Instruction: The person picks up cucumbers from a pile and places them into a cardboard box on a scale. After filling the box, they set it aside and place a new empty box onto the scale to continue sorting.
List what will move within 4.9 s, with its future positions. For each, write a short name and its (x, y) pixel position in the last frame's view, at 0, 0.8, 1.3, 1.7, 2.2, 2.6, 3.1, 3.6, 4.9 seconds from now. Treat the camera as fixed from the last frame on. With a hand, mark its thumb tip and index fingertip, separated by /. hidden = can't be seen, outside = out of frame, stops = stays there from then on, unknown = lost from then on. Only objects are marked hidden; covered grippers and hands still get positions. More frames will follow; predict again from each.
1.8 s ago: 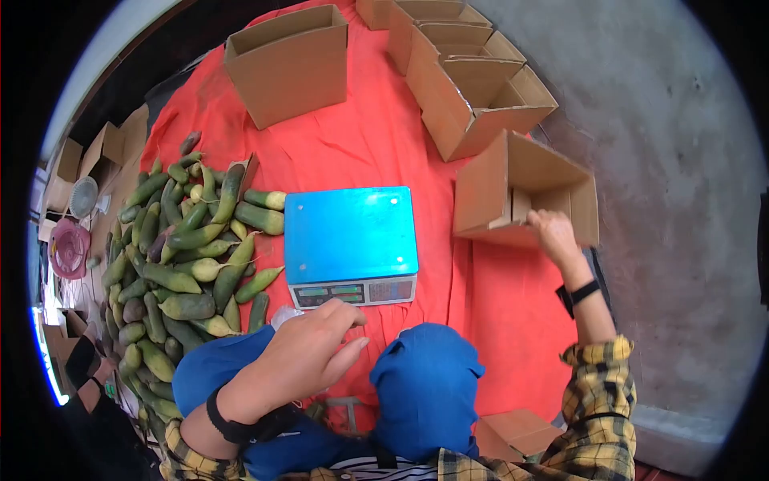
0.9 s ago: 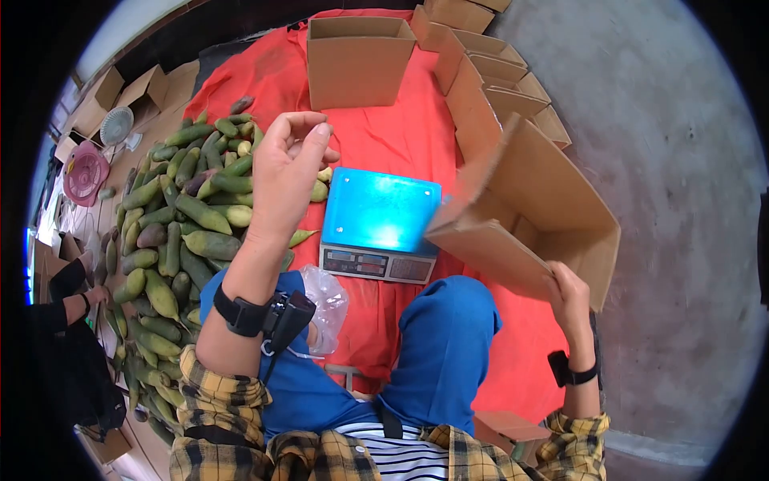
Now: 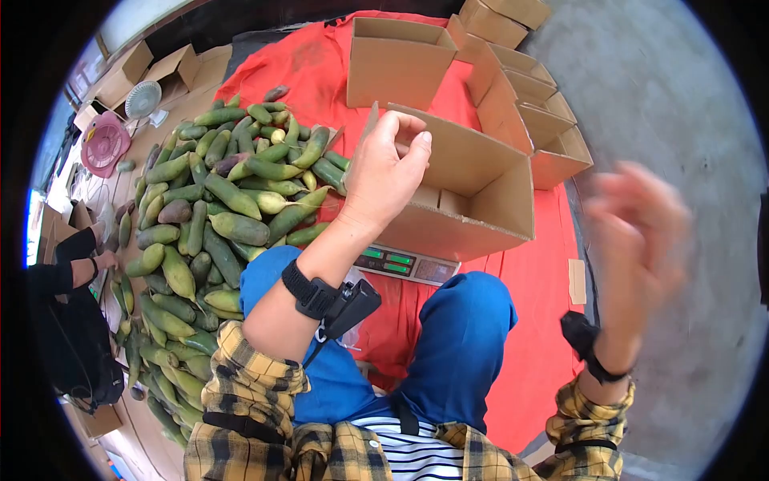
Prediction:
open cardboard box: (451, 186) (451, 186) (451, 186) (451, 186) (451, 186) (426, 178) (435, 179) (449, 179) (446, 183)
tapered green cucumber: hidden (230, 304) (230, 304) (230, 304) (230, 304) (230, 304) (242, 298) (232, 303) (408, 205)
left hand: (429, 139)/(422, 131) (460, 171)/(455, 162) (476, 175)/(468, 163) (480, 173)/(470, 163) (407, 132)/(407, 112) (260, 311)/(257, 310) (252, 307)/(252, 293) (268, 305)/(265, 280) (322, 303)/(313, 288)

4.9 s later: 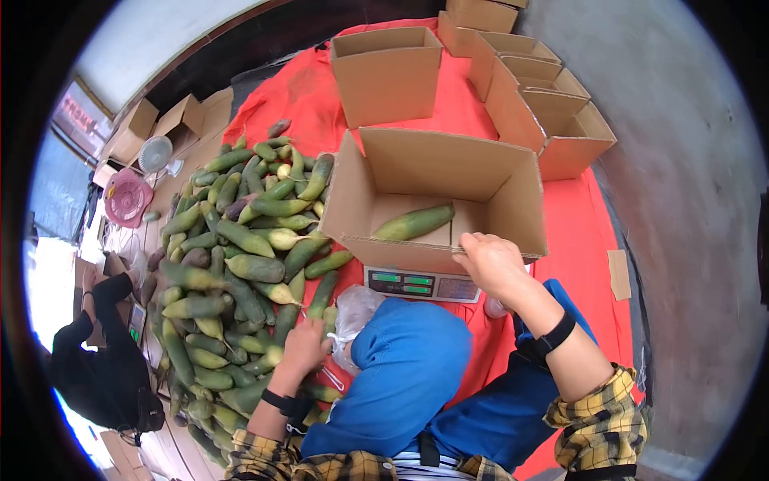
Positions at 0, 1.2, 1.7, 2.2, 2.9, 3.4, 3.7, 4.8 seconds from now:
open cardboard box: (435, 201) (420, 190) (432, 193) (420, 203) (414, 197) (439, 197) (444, 203) (405, 198)
dark green cucumber with pale tip: hidden (294, 330) (319, 236) (459, 211) stops
large green cucumber: hidden (331, 365) (331, 365) (331, 365) (334, 371) (242, 300) (366, 187) (430, 213)
left hand: (330, 338)/(320, 324) (299, 333)/(295, 315) (327, 246)/(276, 203) (298, 321)/(290, 319) (335, 348)/(330, 353) (264, 317)/(237, 293) (375, 219)/(347, 155) (341, 379)/(329, 376)

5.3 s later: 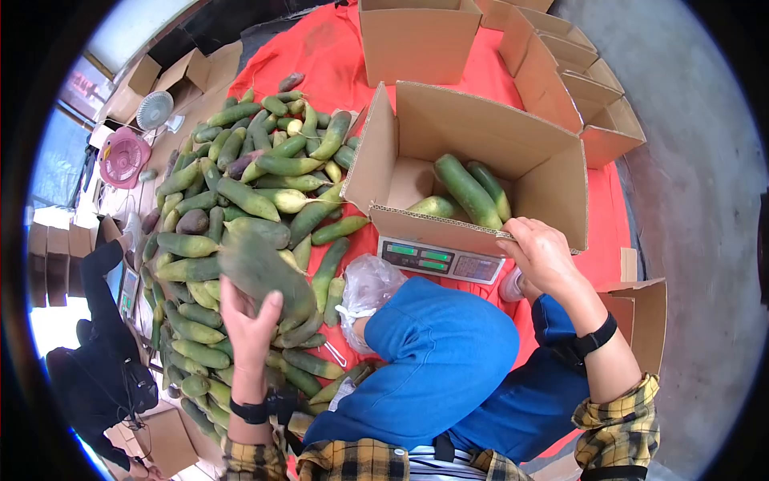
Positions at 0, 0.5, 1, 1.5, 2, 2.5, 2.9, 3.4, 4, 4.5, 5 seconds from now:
thick dull green cucumber: (267, 274) (471, 194) (471, 226) stops
small light green cucumber: (334, 301) (334, 301) (334, 301) (331, 301) (288, 229) (515, 221) stops
long curved green cucumber: (327, 269) (327, 269) (327, 269) (327, 269) (327, 269) (327, 269) (327, 269) (333, 268) (317, 293) (455, 155) (423, 191)
left hand: (280, 298)/(246, 262) (428, 182)/(420, 129) (330, 288)/(326, 285) (339, 284)/(336, 285) (248, 255)/(244, 248) (309, 247)/(304, 238) (319, 302)/(309, 293) (332, 294)/(313, 281) (311, 303)/(314, 305) (396, 207)/(390, 136) (368, 319)/(369, 292)
right hand: (503, 244)/(512, 235) (505, 244)/(514, 236) (498, 248)/(506, 239) (499, 245)/(508, 236) (499, 247)/(509, 238) (501, 247)/(513, 241) (499, 248)/(508, 239) (414, 391)/(421, 361) (449, 437)/(444, 421) (521, 248)/(522, 235) (528, 257)/(523, 245)

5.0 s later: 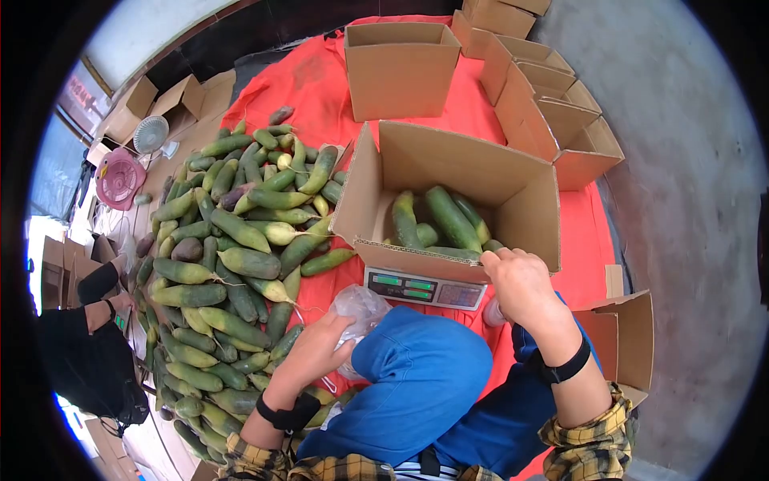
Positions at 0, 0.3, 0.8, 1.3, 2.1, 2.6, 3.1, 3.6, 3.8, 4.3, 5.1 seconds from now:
green cucumber with yellow end: hidden hidden hidden hidden (352, 265) (358, 271) (342, 282) (349, 230) (433, 209) (422, 235) (422, 235)
left hand: (354, 344)/(353, 319) (353, 350)/(352, 327) (353, 352)/(348, 332) (339, 347)/(332, 333) (343, 295)/(332, 282) (361, 281)/(346, 266) (336, 283)/(340, 281) (319, 294)/(295, 229) (342, 254)/(318, 196) (296, 385)/(285, 373) (298, 390)/(294, 372)
right hand: (501, 282)/(495, 271) (502, 283)/(494, 270) (502, 288)/(494, 271) (506, 291)/(490, 270) (494, 277)/(486, 263) (493, 276)/(482, 259) (494, 276)/(488, 264) (497, 281)/(491, 272) stops

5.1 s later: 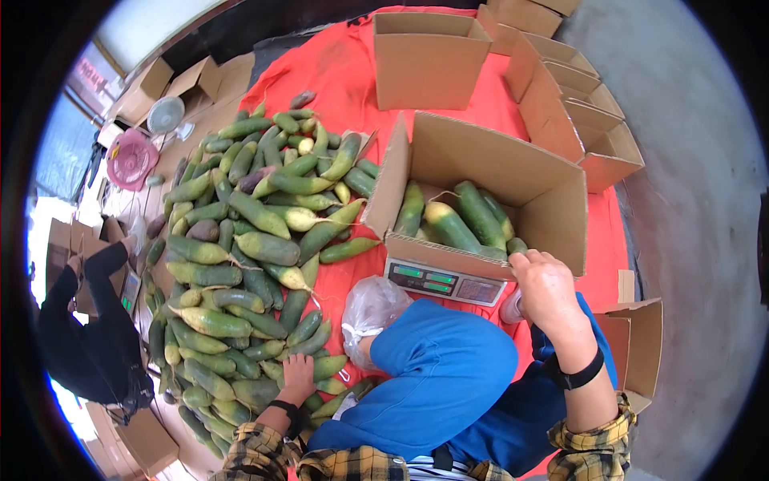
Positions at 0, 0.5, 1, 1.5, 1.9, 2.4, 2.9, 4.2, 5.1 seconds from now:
open cardboard box: (478, 197) (494, 205) (499, 205) (486, 201) (482, 199) (478, 199) (478, 200) (481, 196) (483, 204)
long light green cucumber: (320, 367) (297, 264) (494, 201) (472, 216) stops
short gray-green cucumber: (238, 299) (238, 299) (238, 299) (238, 299) (238, 299) (238, 299) (238, 299) (250, 294) (511, 220)
left hand: (311, 380)/(308, 361) (307, 305)/(277, 264) (416, 310)/(421, 270) (403, 359)/(412, 332) (403, 358)/(410, 331) (402, 360)/(410, 330) (404, 360)/(410, 332) (272, 301)/(267, 284) (337, 364)/(331, 342)

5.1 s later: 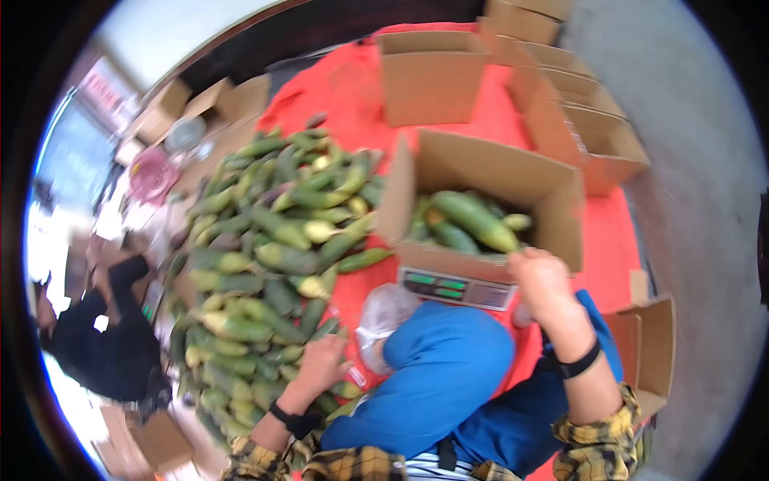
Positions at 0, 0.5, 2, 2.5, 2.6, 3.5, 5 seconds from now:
open cardboard box: (481, 207) (468, 207) (505, 213) (502, 226) (496, 233) (496, 233) (487, 201)
pale green cucumber with pointed root: (234, 326) (234, 326) (499, 197) stops
left hand: (351, 362)/(346, 341) (292, 354)/(285, 342) (506, 239)/(520, 195) (415, 343)/(423, 302) (397, 341)/(404, 303) (367, 346)/(368, 314) (406, 187)/(383, 175)
right hand: (520, 273)/(519, 273) (517, 270)/(519, 266) (517, 270)/(516, 268) (543, 280)/(543, 260) (580, 303)/(584, 275) (609, 428)/(621, 418) (631, 441)/(602, 433)

